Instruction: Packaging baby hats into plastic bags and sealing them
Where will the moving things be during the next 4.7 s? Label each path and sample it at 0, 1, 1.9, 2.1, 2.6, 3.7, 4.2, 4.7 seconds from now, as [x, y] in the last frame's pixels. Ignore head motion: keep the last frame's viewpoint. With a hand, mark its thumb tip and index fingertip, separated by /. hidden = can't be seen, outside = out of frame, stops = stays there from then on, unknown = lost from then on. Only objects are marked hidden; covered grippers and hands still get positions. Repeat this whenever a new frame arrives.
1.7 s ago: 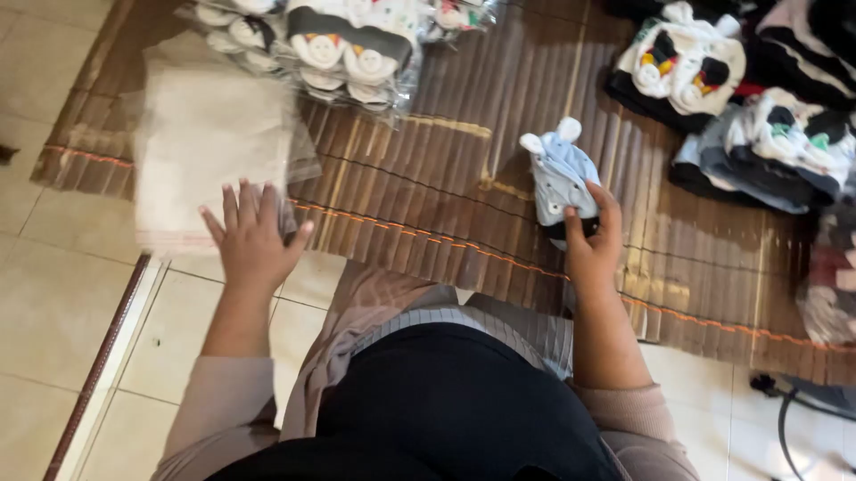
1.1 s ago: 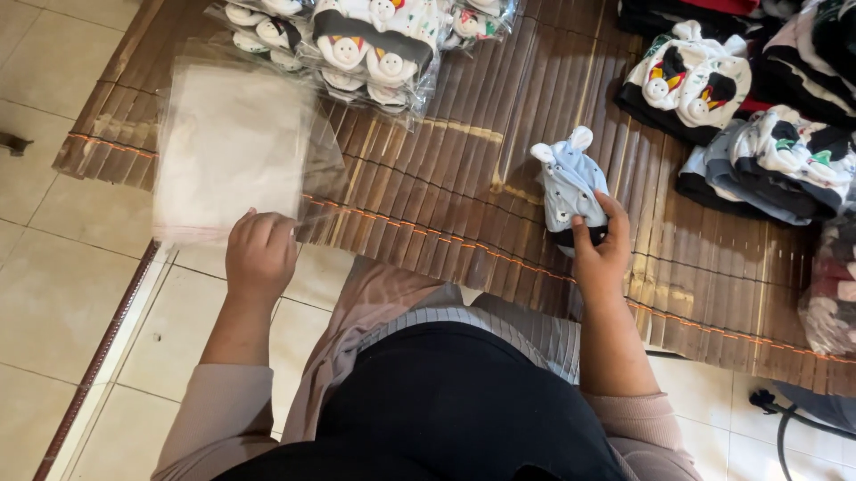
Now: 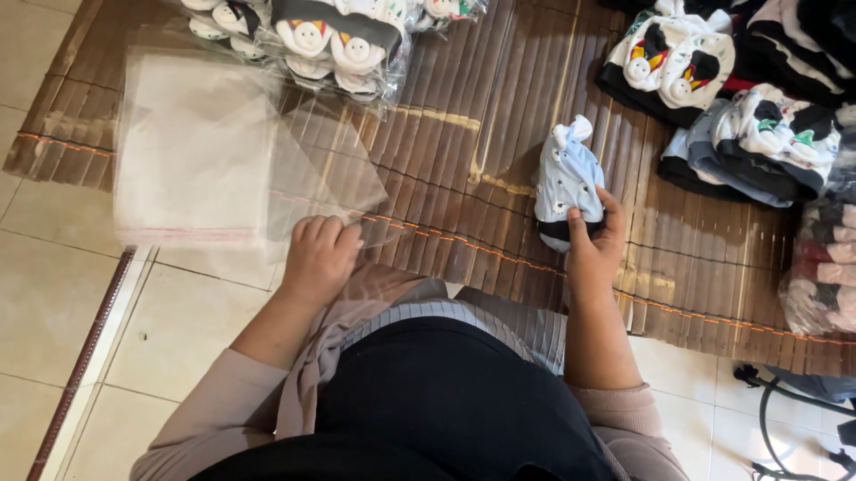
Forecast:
light blue baby hat and booties set: [570, 186] [631, 206] [673, 214] [669, 215] [666, 216] [671, 216] [670, 217] [554, 227]
clear plastic bag: [305, 167] [489, 149] [514, 147] [512, 148] [518, 135] [519, 124] [532, 124] [543, 121]
left hand: [361, 237]/[355, 232] [527, 141]/[553, 118] [540, 220]/[537, 224] [513, 222]/[514, 228] [523, 207]/[519, 211] [510, 191]/[517, 190] [526, 188]/[521, 188] [531, 185]/[515, 176]
right hand: [566, 210]/[594, 190] [636, 235]/[665, 216] [666, 239]/[704, 229] [666, 239]/[704, 229] [664, 240]/[701, 228] [667, 239]/[706, 227] [667, 238]/[706, 226] [574, 257]/[583, 237]

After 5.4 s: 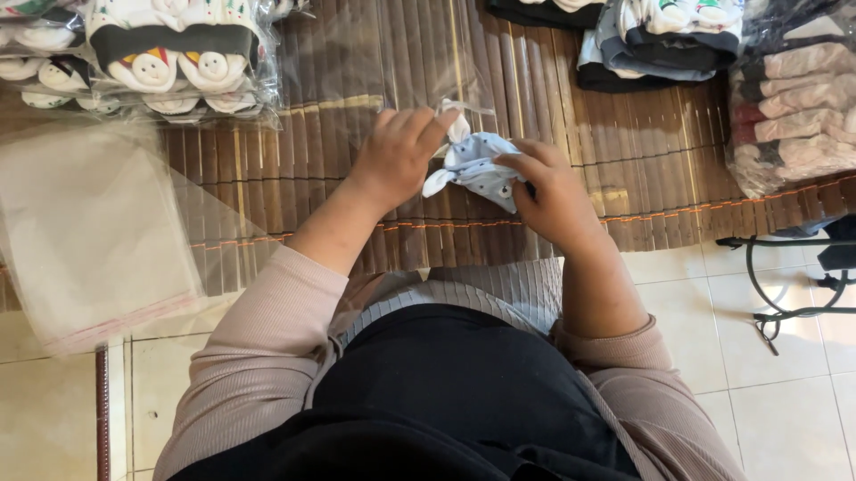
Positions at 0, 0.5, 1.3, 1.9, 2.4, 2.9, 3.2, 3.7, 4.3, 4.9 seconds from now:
light blue baby hat and booties set: [484, 166] [498, 138] [475, 138] [473, 167] [466, 180] [471, 187] [481, 177] [495, 146] [469, 141] [456, 138]
clear plastic bag: [412, 67] [394, 66] [409, 72] [417, 68] [389, 80] [393, 89] [403, 92] [452, 102] [420, 113] [405, 103]
left hand: [433, 135]/[457, 108] [448, 134]/[473, 117] [467, 205]/[461, 168] [435, 151]/[421, 117] [441, 144]/[430, 126] [428, 141]/[418, 129] [419, 142]/[416, 125] [448, 184]/[441, 189] [451, 201]/[448, 196] [419, 156]/[383, 142]
right hand: [516, 184]/[498, 161] [515, 171]/[543, 113] [493, 174]/[506, 140] [487, 183]/[503, 148] [478, 192]/[489, 157] [505, 182]/[503, 155] [521, 176]/[517, 152] [522, 167]/[535, 149] [473, 172]/[512, 172] [463, 172]/[495, 183]

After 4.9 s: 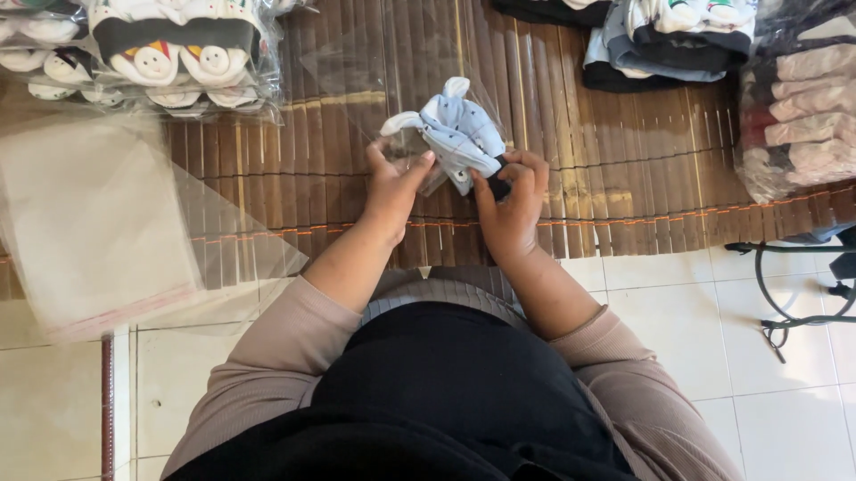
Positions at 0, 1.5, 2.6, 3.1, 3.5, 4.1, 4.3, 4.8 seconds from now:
light blue baby hat and booties set: [461, 136] [448, 127] [429, 110] [433, 89] [429, 78] [426, 76] [425, 76] [412, 73]
clear plastic bag: [412, 100] [402, 101] [404, 80] [419, 65] [413, 56] [409, 54] [405, 56] [393, 56]
left hand: [425, 154]/[389, 140] [470, 152]/[472, 132] [482, 108]/[483, 89] [457, 127]/[464, 95] [404, 136]/[384, 108] [405, 135]/[387, 99] [412, 138]/[395, 100] [403, 136]/[384, 98]
right hand: [468, 170]/[500, 181] [463, 186]/[473, 174] [455, 192]/[448, 168] [449, 174]/[442, 146] [428, 144]/[418, 107] [419, 148]/[417, 124] [432, 173]/[420, 155] [410, 174]/[414, 145]

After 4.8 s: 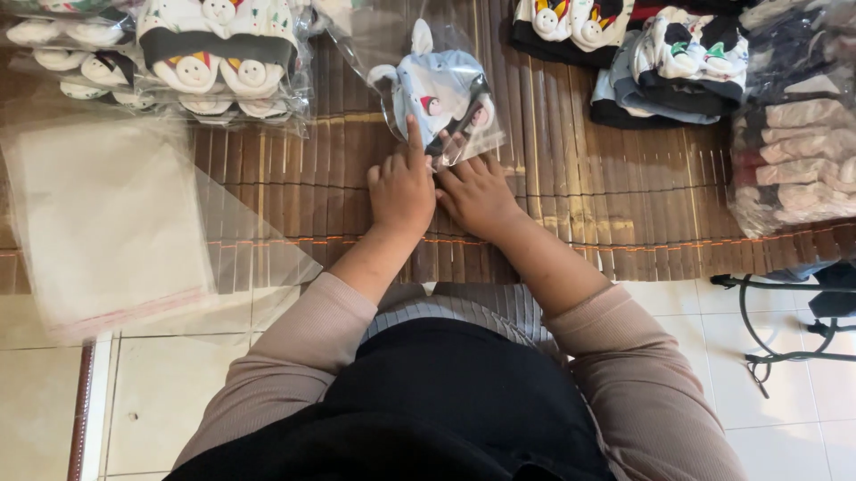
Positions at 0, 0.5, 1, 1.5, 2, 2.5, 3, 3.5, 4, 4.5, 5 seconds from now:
light blue baby hat and booties set: [441, 98] [428, 86] [425, 86] [425, 93] [450, 114] [451, 119] [462, 128] [461, 128] [463, 129] [468, 141] [459, 138]
clear plastic bag: [425, 80] [413, 72] [410, 76] [410, 79] [450, 104] [450, 112] [462, 121] [460, 127] [463, 135] [467, 158] [457, 158]
left hand: [426, 156]/[413, 119] [417, 158]/[410, 122] [414, 173]/[404, 125] [397, 180]/[401, 133] [404, 134]/[381, 135] [417, 134]/[400, 129] [433, 164]/[404, 105] [428, 155]/[400, 140] [425, 171]/[405, 150] [400, 143]/[377, 143] [399, 88]/[400, 81]
right hand: [431, 192]/[437, 165] [423, 168]/[420, 135] [435, 203]/[435, 175] [462, 113]/[478, 106] [497, 142]/[492, 153] [505, 144]/[507, 147] [501, 176]/[511, 157] [503, 171]/[522, 161] [496, 186]/[527, 154] [544, 178]/[546, 153] [519, 91]/[525, 96]

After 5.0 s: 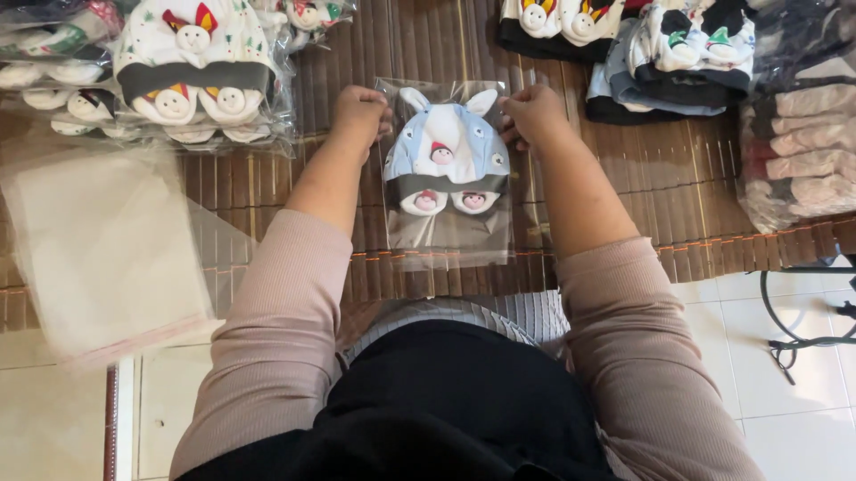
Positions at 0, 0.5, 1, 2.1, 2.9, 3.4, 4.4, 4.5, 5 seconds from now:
light blue baby hat and booties set: [445, 151] [446, 152] [448, 161] [443, 158] [440, 155] [444, 157] [440, 160] [438, 159] [432, 162]
left hand: [381, 106]/[382, 98] [373, 105]/[374, 104] [378, 143]/[368, 137] [371, 166]/[368, 177] [379, 181]/[373, 186] [393, 205]/[371, 177] [438, 218]/[425, 163] [451, 272]/[453, 202] [437, 251]/[440, 238]
right hand: [503, 101]/[510, 105] [510, 100]/[509, 112] [505, 141]/[508, 138] [514, 169]/[512, 171] [508, 188]/[513, 184] [503, 202]/[515, 170] [457, 236]/[462, 170] [463, 242]/[465, 188] [409, 291]/[424, 260]

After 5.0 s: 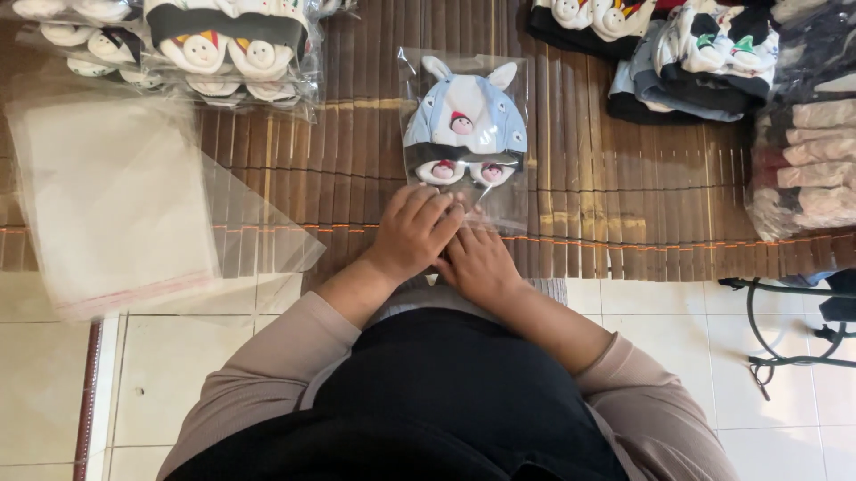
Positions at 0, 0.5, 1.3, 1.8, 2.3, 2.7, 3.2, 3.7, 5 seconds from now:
light blue baby hat and booties set: [465, 124] [457, 112] [466, 111] stops
left hand: [461, 216]/[464, 204] [450, 215]/[460, 208] [450, 241]/[441, 196] [462, 145]/[436, 74] [462, 155]/[434, 79] [457, 139]/[431, 74] [397, 140]/[395, 151] [400, 144]/[400, 147] [400, 151]/[400, 145]
right hand: [426, 258]/[442, 228] [443, 194]/[446, 148] [555, 179]/[549, 185] [487, 131]/[507, 81] [486, 143]/[507, 90] [492, 141]/[512, 88] [530, 144]/[536, 141] [533, 145]/[530, 144] [526, 158]/[529, 156]

